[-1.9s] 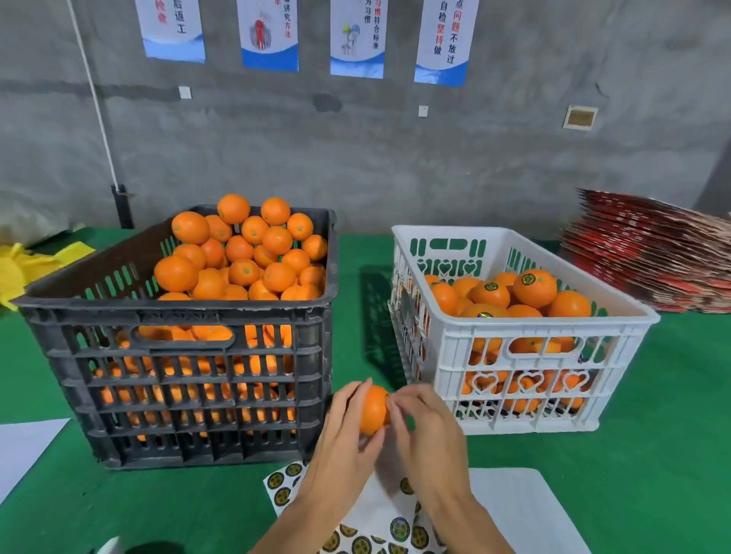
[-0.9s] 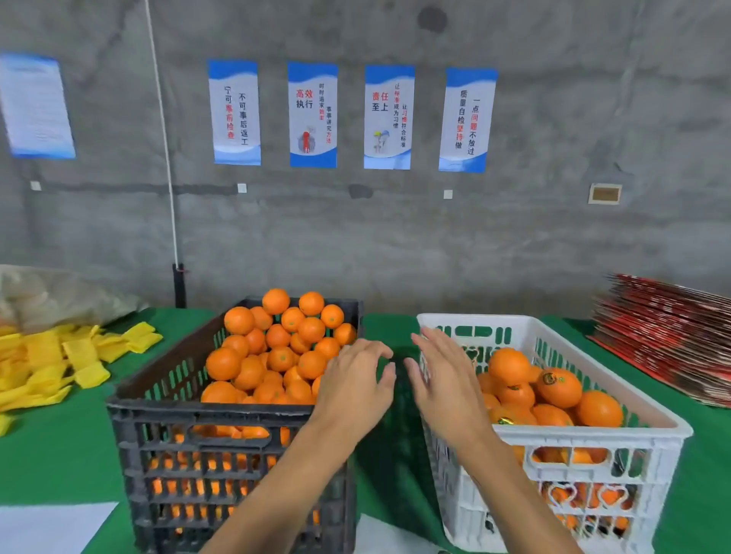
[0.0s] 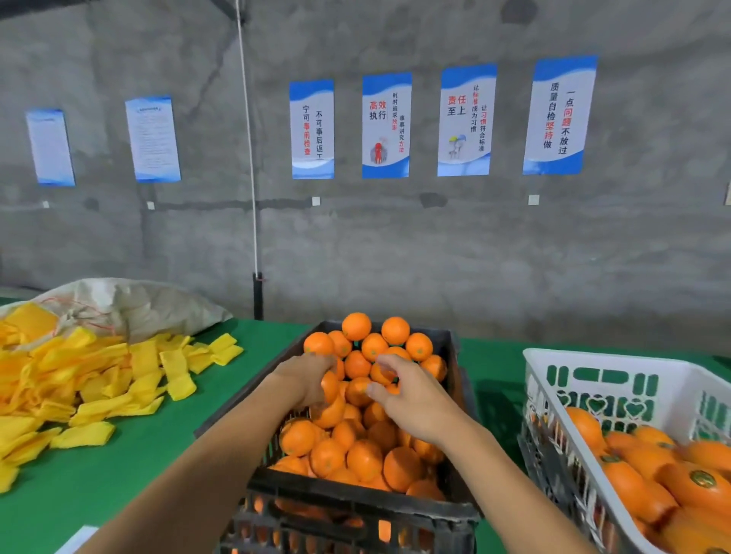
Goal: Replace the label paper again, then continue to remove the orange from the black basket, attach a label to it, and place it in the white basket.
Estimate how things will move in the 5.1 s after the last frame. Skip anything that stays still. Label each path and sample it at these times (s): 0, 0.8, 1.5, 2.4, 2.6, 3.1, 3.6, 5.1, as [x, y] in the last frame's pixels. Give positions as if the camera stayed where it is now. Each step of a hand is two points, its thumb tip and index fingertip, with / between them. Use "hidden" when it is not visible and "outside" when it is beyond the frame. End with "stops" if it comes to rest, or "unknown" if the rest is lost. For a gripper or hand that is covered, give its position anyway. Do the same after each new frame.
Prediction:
orange: [326, 386] outside outside outside outside outside [638, 496] [674, 473]
orange: [319, 345] [319, 345] [319, 345] [319, 345] [319, 345] [319, 345] [319, 345] [344, 332]
left hand: [324, 401]/[334, 368] outside outside outside outside outside outside/[653, 445] [347, 342]/[346, 315]
right hand: [366, 381]/[373, 349] outside outside outside outside outside outside/[703, 487] [388, 354]/[392, 328]

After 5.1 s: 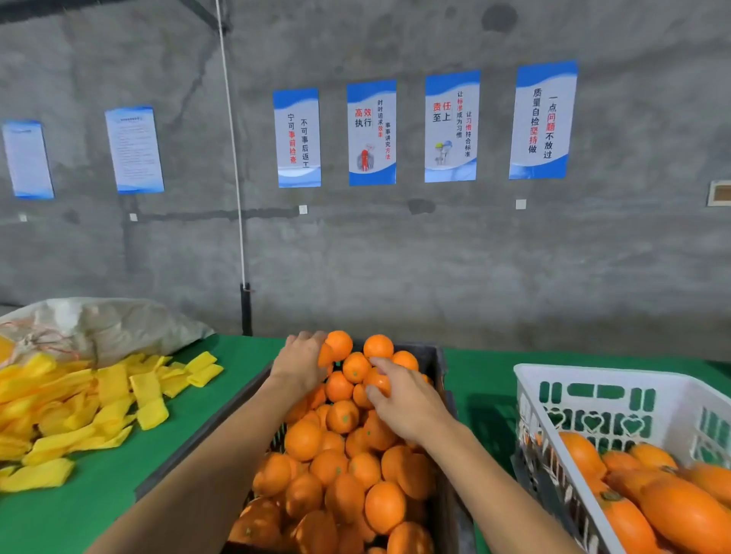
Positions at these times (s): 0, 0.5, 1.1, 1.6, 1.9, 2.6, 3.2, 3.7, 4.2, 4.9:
orange: [321, 355] [498, 478] outside outside outside outside outside outside outside outside
left hand: [324, 367]/[324, 336] [458, 491]/[467, 393] outside outside outside outside outside outside outside [674, 522]/[643, 453]
right hand: [366, 383]/[371, 351] [486, 477]/[500, 421] outside outside outside outside outside outside outside outside

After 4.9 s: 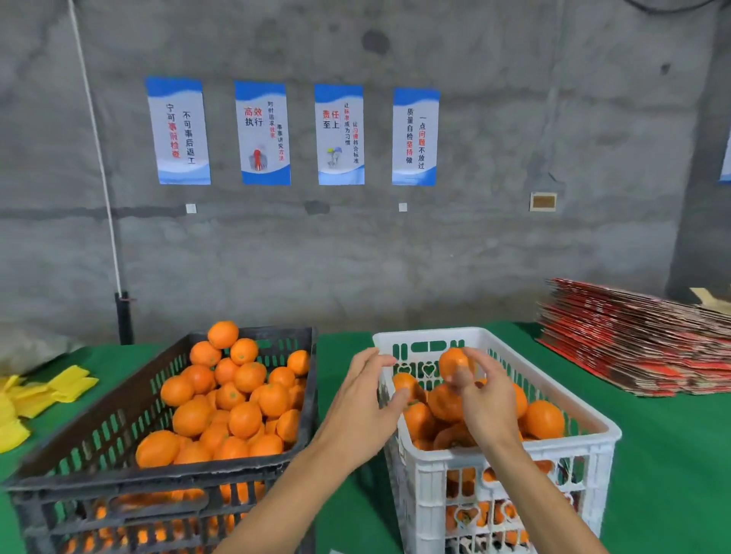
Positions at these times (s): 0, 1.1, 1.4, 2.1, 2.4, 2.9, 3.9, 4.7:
orange: hidden [272, 351] [332, 364] outside outside outside [409, 453] hidden
left hand: [405, 386]/[398, 356] [276, 373]/[279, 339] [324, 396]/[326, 336] outside/[357, 552] outside/[355, 553] outside/[356, 553] [400, 483]/[404, 414] [281, 404]/[284, 377]
right hand: [463, 362]/[463, 345] [273, 343]/[274, 330] [327, 357]/[331, 333] outside outside outside [388, 464]/[416, 413] [283, 382]/[278, 366]

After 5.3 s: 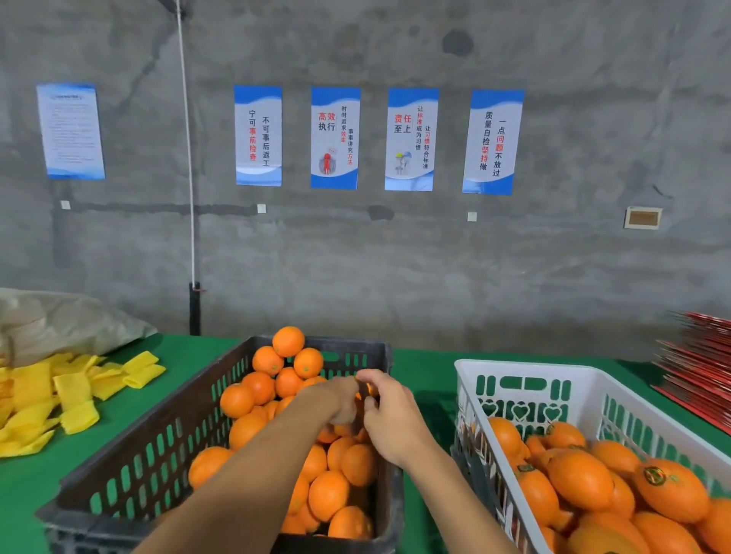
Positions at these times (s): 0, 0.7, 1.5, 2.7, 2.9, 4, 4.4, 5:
orange: [352, 411] outside outside outside outside outside outside outside
left hand: [348, 418]/[357, 399] outside/[498, 501] outside outside outside outside outside outside/[500, 545]
right hand: [371, 395]/[358, 369] outside/[531, 547] outside outside outside outside outside outside/[525, 553]

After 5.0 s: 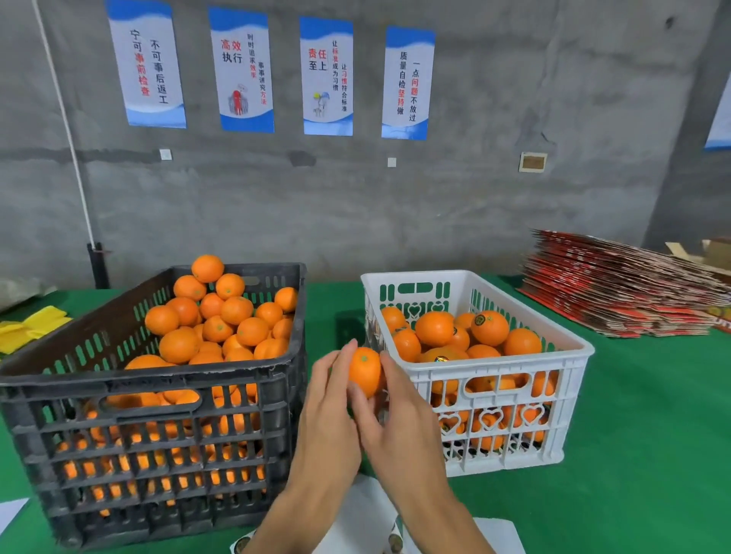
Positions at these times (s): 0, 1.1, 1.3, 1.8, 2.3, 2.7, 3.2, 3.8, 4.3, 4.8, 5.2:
orange: [162, 320] [163, 314] [163, 313] [215, 260] [359, 308] [357, 460] [341, 469] [344, 465] [369, 369] [422, 294] hidden
nearly empty label sheet: [365, 517] [365, 517] [365, 517] [365, 517] [365, 517] [365, 517] [365, 517] [365, 517] [365, 517] [365, 517] [332, 539]
round label sticker: hidden hidden hidden hidden [395, 491] [394, 497] [393, 502] [385, 448] hidden hidden hidden
left hand: [356, 389]/[358, 342] [185, 331]/[191, 302] [164, 337]/[174, 297] [218, 284]/[231, 259] [346, 333]/[359, 280] [362, 473]/[358, 431] [347, 489]/[345, 445] [354, 482]/[349, 439] [370, 390]/[370, 356] [370, 365]/[380, 327] [280, 501]/[299, 456]
right hand: [350, 385]/[375, 347] [230, 296]/[234, 287] [221, 304]/[224, 297] [224, 269]/[228, 257] [351, 324]/[380, 298] [394, 466]/[389, 453] [381, 511]/[384, 493] [393, 448]/[387, 450] [349, 381]/[371, 343] [404, 345]/[392, 322] outside/[324, 500]

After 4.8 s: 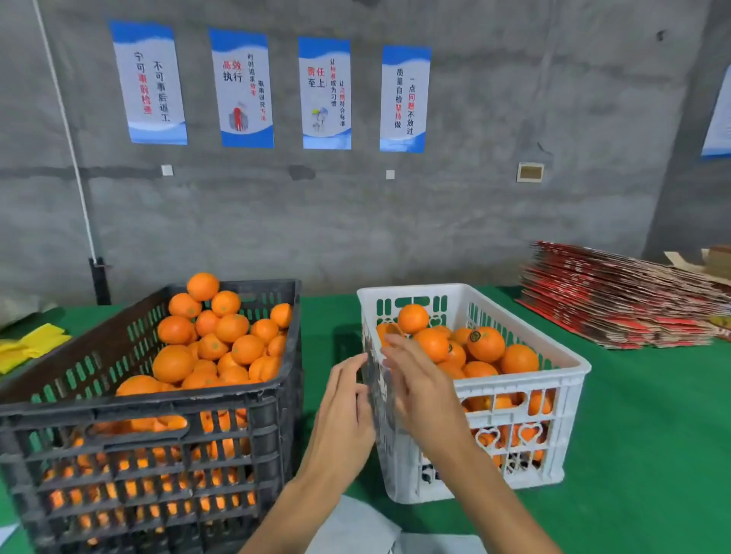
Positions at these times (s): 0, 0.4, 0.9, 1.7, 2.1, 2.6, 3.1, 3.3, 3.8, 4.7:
orange: hidden hidden hidden hidden hidden hidden hidden [244, 350] [247, 350] [293, 279]
nearly empty label sheet: [354, 529] outside outside outside stops
round label sticker: hidden hidden hidden hidden outside [302, 369] [257, 312] [253, 306] [261, 308] [310, 279]
left hand: [362, 391]/[371, 353] [270, 537]/[290, 488] outside/[292, 545] outside/[308, 544] outside/[311, 545] [284, 430]/[298, 418] [241, 336]/[251, 322] [245, 344]/[254, 336] [245, 351]/[260, 334] [302, 303]/[299, 249]
right hand: [396, 371]/[384, 347] outside/[316, 534] outside/[432, 550] outside outside [309, 367]/[303, 365] [258, 306]/[259, 296] [267, 293]/[265, 281] [270, 299]/[275, 287] [306, 277]/[304, 291]

